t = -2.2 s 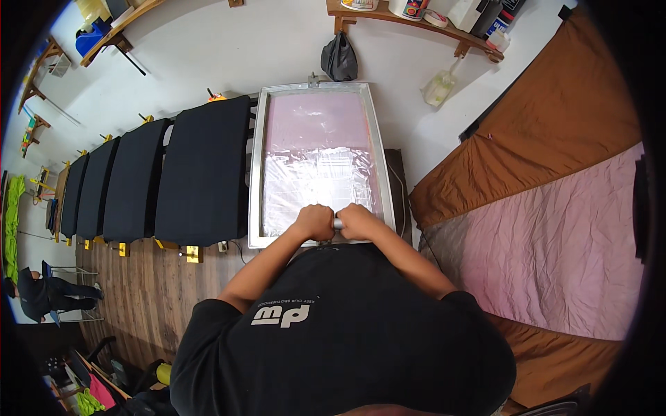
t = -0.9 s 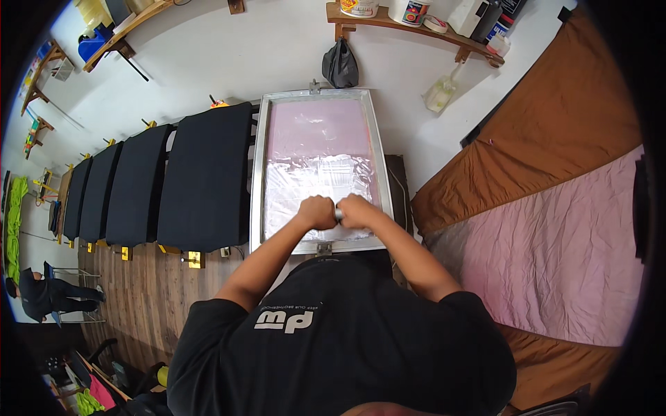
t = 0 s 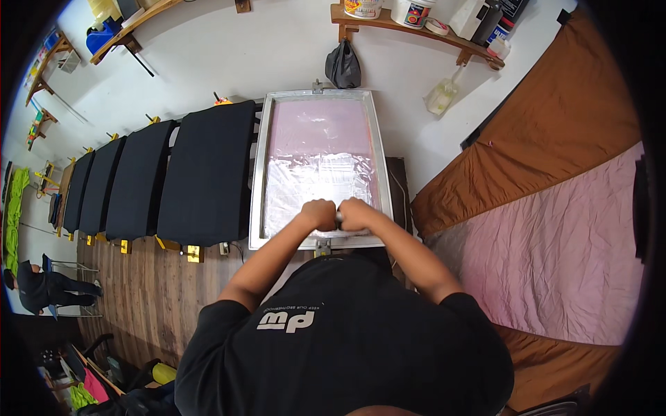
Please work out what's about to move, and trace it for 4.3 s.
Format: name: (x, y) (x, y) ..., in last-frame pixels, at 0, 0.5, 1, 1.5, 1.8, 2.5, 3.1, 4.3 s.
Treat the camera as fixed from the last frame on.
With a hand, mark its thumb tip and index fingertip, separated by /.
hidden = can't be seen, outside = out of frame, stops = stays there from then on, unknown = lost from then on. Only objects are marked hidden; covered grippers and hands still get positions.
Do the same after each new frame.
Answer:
small metal squeegee: (338, 217) (339, 232) (339, 202) (340, 232) (340, 208) (339, 199) (341, 224) (340, 221)
left hand: (333, 225)/(325, 219) (333, 230)/(329, 226) (334, 202)/(329, 199) (332, 234)/(328, 230) (331, 211)/(327, 209) (331, 203)/(329, 200) (332, 229)/(328, 225) (331, 225)/(327, 222)
right hand: (346, 225)/(347, 220) (343, 231)/(343, 224) (343, 204)/(343, 200) (347, 236)/(348, 231) (345, 214)/(346, 210) (345, 205)/(344, 201) (347, 230)/(348, 225) (346, 226)/(347, 222)

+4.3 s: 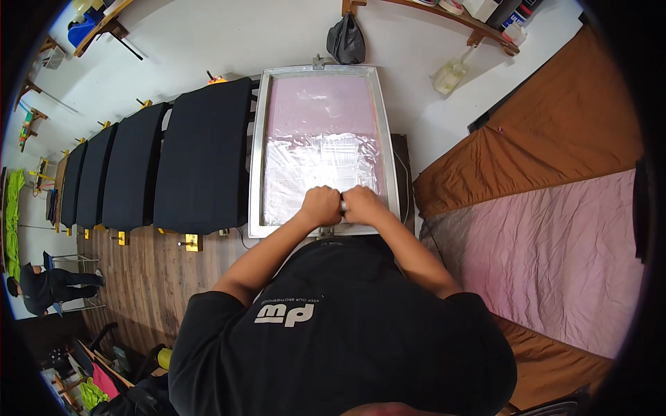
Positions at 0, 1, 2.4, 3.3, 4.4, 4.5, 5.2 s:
small metal squeegee: (343, 206) (342, 200) (342, 212) (343, 209) (341, 183) (343, 190) (339, 195)
left hand: (334, 210)/(330, 207) (334, 206)/(330, 202) (336, 215)/(330, 211) (337, 216)/(330, 209) (333, 186)/(328, 183) (334, 194)/(328, 191) (332, 196)/(330, 191)
right hand: (350, 212)/(350, 206) (349, 206)/(348, 201) (350, 216)/(350, 212) (351, 216)/(350, 211) (348, 189)/(347, 184) (349, 196)/(348, 191) (344, 198)/(343, 191)

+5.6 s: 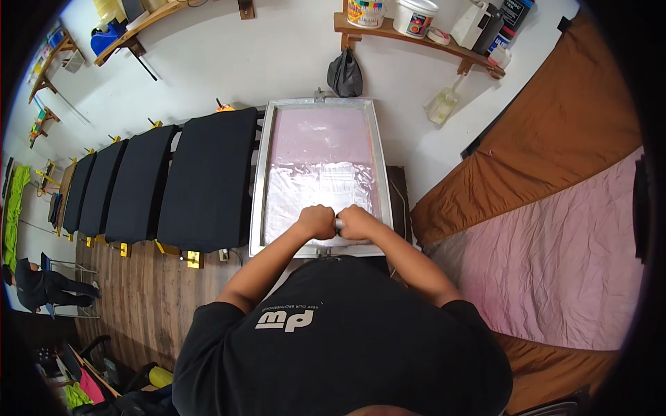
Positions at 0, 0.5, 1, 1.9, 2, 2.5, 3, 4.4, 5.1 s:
small metal squeegee: (339, 224) (338, 226) (336, 208) (338, 223) (338, 233) (336, 213) (337, 220) (338, 235) (336, 205)
left hand: (331, 228)/(326, 224) (330, 231)/(326, 227) (328, 213)/(326, 210) (330, 227)/(325, 224) (331, 236)/(326, 232) (328, 213)/(327, 211) (331, 224)/(326, 221) (330, 238)/(326, 235) (327, 211)/(324, 207)
right hand: (346, 229)/(344, 225) (345, 232)/(345, 227) (341, 214)/(340, 209) (345, 229)/(345, 225) (345, 238)/(345, 234) (342, 215)/(340, 209) (345, 226)/(344, 221) (345, 238)/(344, 233) (342, 212)/(342, 207)

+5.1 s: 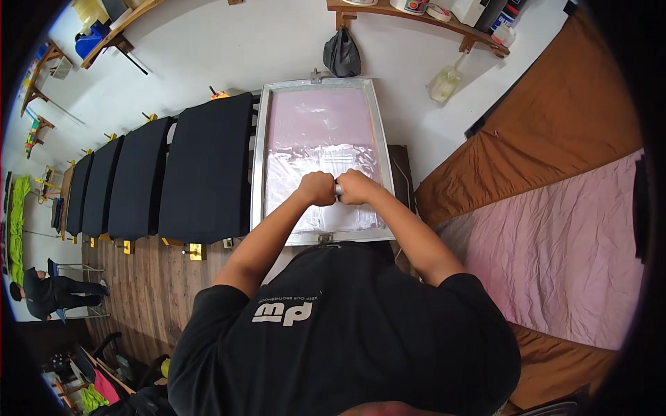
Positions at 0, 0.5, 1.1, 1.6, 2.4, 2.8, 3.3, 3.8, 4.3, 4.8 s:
small metal squeegee: (338, 190) (341, 222) (343, 223) (340, 190) (344, 201) (345, 220) (342, 190) (344, 220) (344, 245) (341, 239)
left hand: (329, 197)/(326, 193) (331, 227)/(329, 224) (334, 218)/(333, 215) (331, 196)/(329, 193) (334, 206)/(331, 203) (334, 222)/(332, 220) (332, 196)/(329, 194) (334, 223)/(331, 220) (337, 249)/(335, 236) (301, 190)/(342, 203)
right hand: (345, 198)/(344, 193) (349, 229)/(348, 223) (349, 220)/(347, 213) (347, 195)/(346, 190) (349, 207)/(348, 202) (351, 224)/(349, 218) (347, 197)/(347, 192) (350, 226)/(351, 219) (348, 251)/(347, 236) (375, 198)/(382, 192)

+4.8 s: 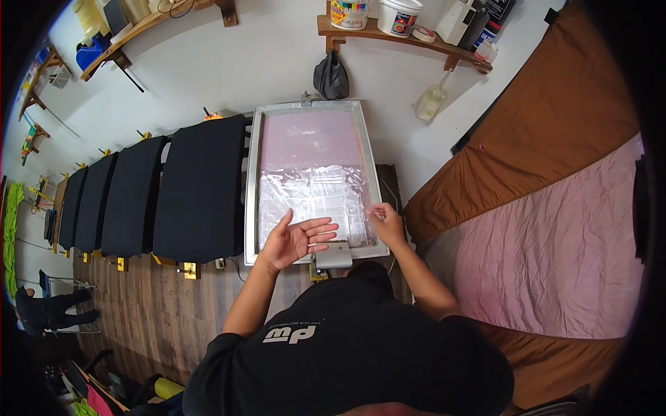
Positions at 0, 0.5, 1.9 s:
left hand: (294, 209)/(332, 221) (311, 209)/(336, 218) (250, 232)/(257, 240)
right hand: (365, 216)/(371, 209) (377, 220)/(380, 228) (383, 222)/(386, 231)

